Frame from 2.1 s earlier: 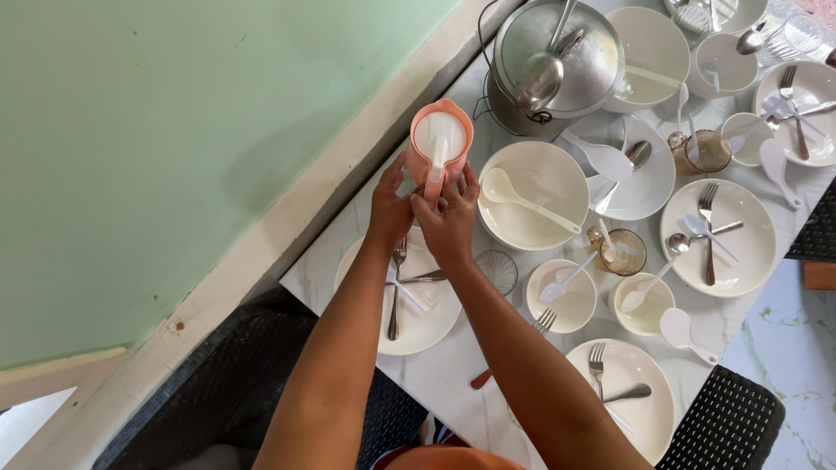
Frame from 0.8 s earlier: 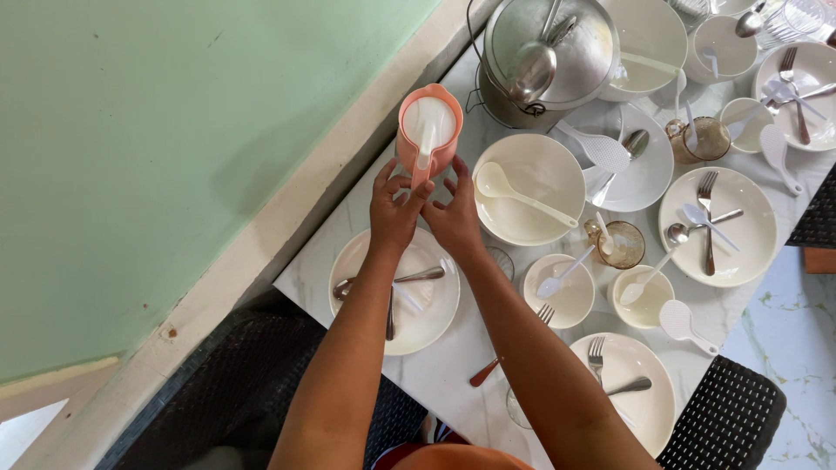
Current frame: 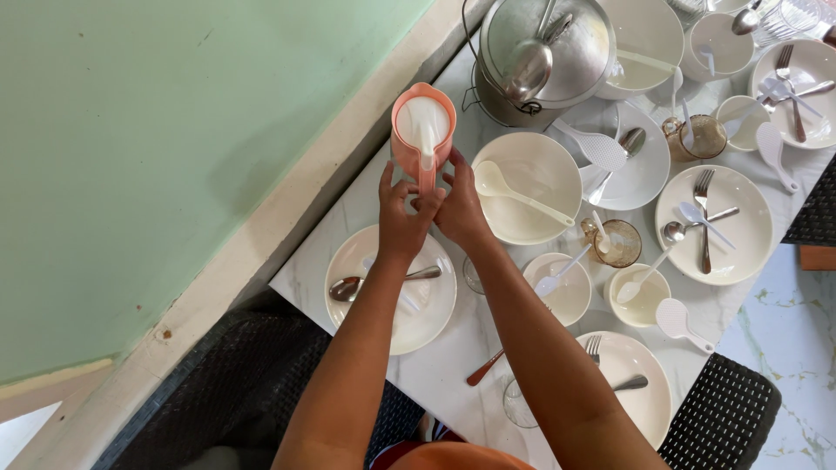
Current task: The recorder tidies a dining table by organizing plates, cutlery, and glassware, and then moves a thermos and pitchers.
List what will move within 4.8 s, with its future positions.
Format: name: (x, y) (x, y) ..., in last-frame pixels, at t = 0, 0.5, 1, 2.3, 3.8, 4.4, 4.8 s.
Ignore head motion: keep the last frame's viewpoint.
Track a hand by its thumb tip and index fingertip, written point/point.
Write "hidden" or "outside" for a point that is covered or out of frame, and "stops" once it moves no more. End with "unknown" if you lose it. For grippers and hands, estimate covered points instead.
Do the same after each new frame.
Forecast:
clear pitcher with pink top: (421, 141) (421, 140) (408, 145) (422, 124) stops
left hand: (439, 194)/(426, 196) (434, 193)/(433, 187) (428, 181)/(374, 149) (429, 204)/(378, 175) (499, 425)/(454, 381) outside outside
right hand: (416, 202)/(451, 150) (421, 191)/(453, 144) (436, 175)/(440, 149) (440, 190)/(468, 146) (515, 430)/(506, 399) outside outside

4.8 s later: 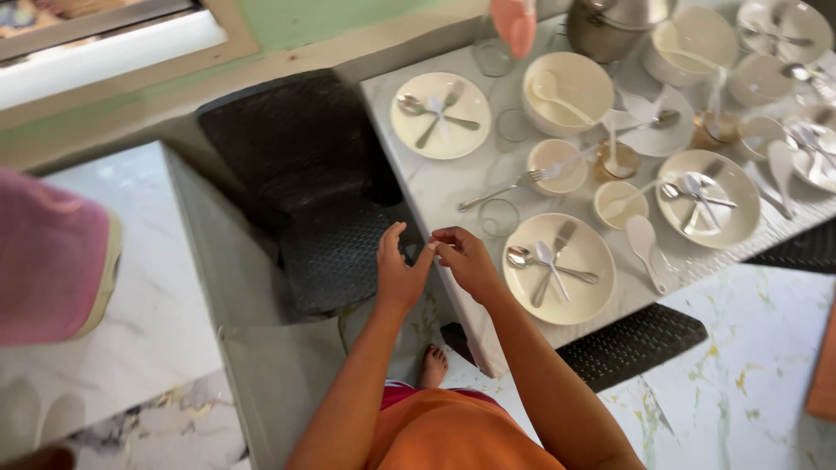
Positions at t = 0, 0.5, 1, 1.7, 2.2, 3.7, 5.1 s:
left hand: (433, 248)/(403, 223) (362, 337)/(327, 318) (293, 432)/(251, 430) outside outside outside outside
right hand: (437, 244)/(434, 237) (373, 318)/(370, 309) (306, 393)/(304, 381) (265, 469)/(262, 458) outside outside outside

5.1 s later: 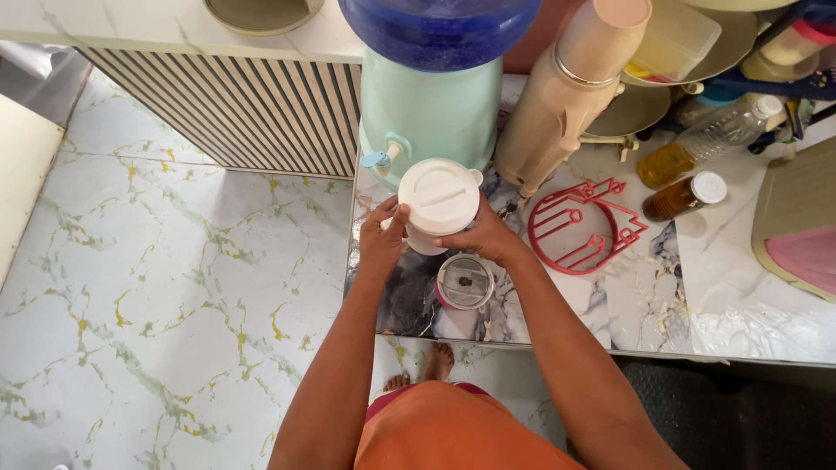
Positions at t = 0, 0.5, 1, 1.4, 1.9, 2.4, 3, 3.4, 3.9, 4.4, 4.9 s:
white plastic pitcher with lid: (436, 208) (438, 197) (430, 195) (434, 259) (473, 464) outside outside outside outside outside outside
left hand: (406, 206)/(412, 213) (406, 203)/(404, 210) (378, 199)/(375, 236) (373, 245)/(361, 281) (419, 398)/(405, 435) outside outside outside outside outside outside
right hand: (436, 244)/(449, 181) (440, 240)/(458, 170) (425, 251)/(473, 155) (409, 314)/(498, 229) outside/(531, 445) outside outside outside outside outside outside

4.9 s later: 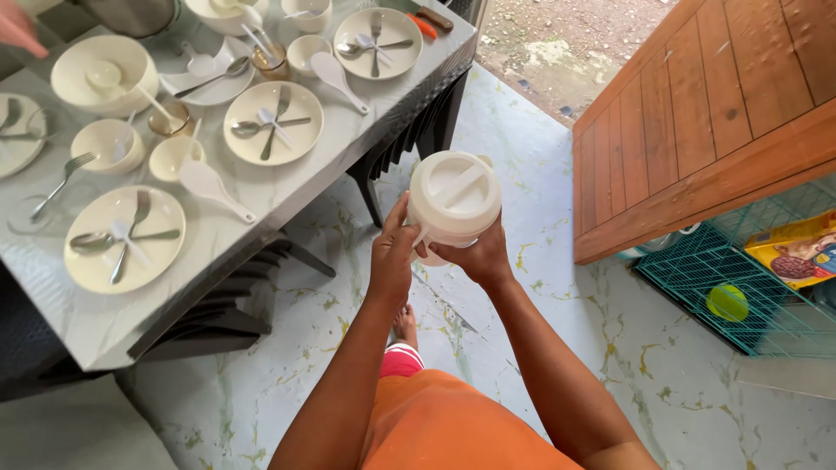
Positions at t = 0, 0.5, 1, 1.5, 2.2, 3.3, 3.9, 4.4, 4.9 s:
white plastic pitcher with lid: (453, 208) (498, 119) (496, 58) (535, 7) outside outside outside outside outside
left hand: (415, 230)/(414, 199) (454, 121)/(460, 99) (492, 89)/(493, 39) (545, 30)/outside outside outside outside outside outside
right hand: (434, 246)/(473, 187) (474, 153)/(507, 115) (487, 87)/(512, 40) (539, 37)/outside outside outside outside outside outside

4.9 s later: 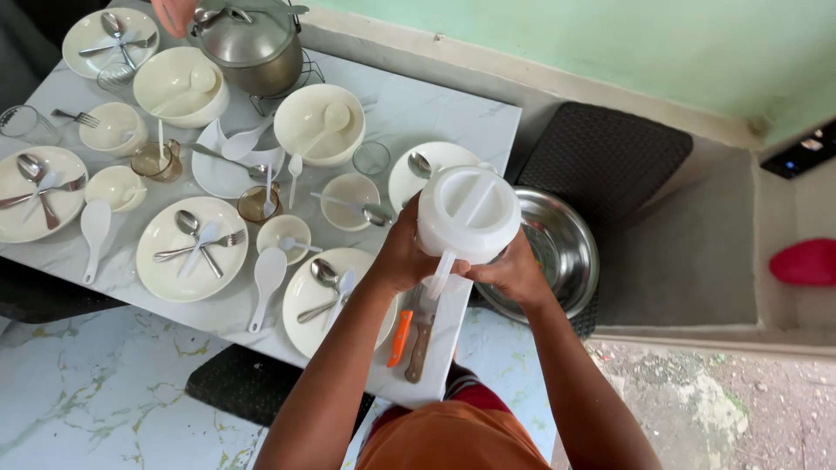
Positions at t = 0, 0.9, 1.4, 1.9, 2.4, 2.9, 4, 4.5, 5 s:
white plastic pitcher with lid: (466, 223) (444, 114) (429, 112) (426, 118) (421, 114) (418, 108) (367, 37) stops
left hand: (465, 268)/(452, 189) (462, 114)/(429, 59) (447, 103)/(426, 51) (444, 108)/(422, 59) (434, 107)/(408, 67) (423, 102)/(404, 67) (407, 121)/(392, 97) (345, 195)/(332, 168) (210, 330)/(198, 306)
right hand: (461, 270)/(467, 213) (461, 105)/(463, 54) (439, 104)/(453, 58) (435, 107)/(449, 63) (434, 101)/(446, 66) (433, 103)/(444, 69) (439, 109)/(453, 90) (376, 169)/(380, 161) (233, 287)/(243, 282)

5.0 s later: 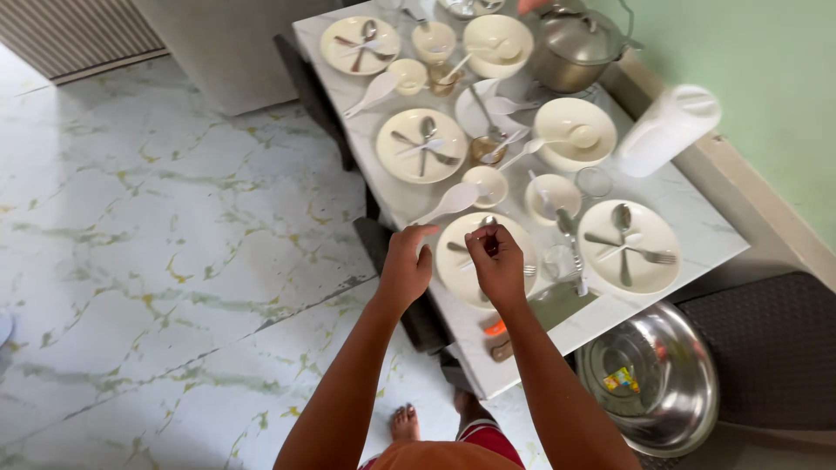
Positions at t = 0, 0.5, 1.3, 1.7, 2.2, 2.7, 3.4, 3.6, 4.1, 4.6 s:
left hand: (427, 250)/(436, 229) (322, 267)/(326, 247) (298, 236)/(300, 220) (271, 153)/(269, 140) (214, 91)/(210, 79) (201, 55)/(198, 46) outside outside outside outside
right hand: (469, 236)/(474, 238) (366, 243)/(370, 245) (343, 219)/(345, 218) (301, 139)/(305, 141) (262, 92)/(267, 95) (236, 56)/(241, 60) outside outside outside outside

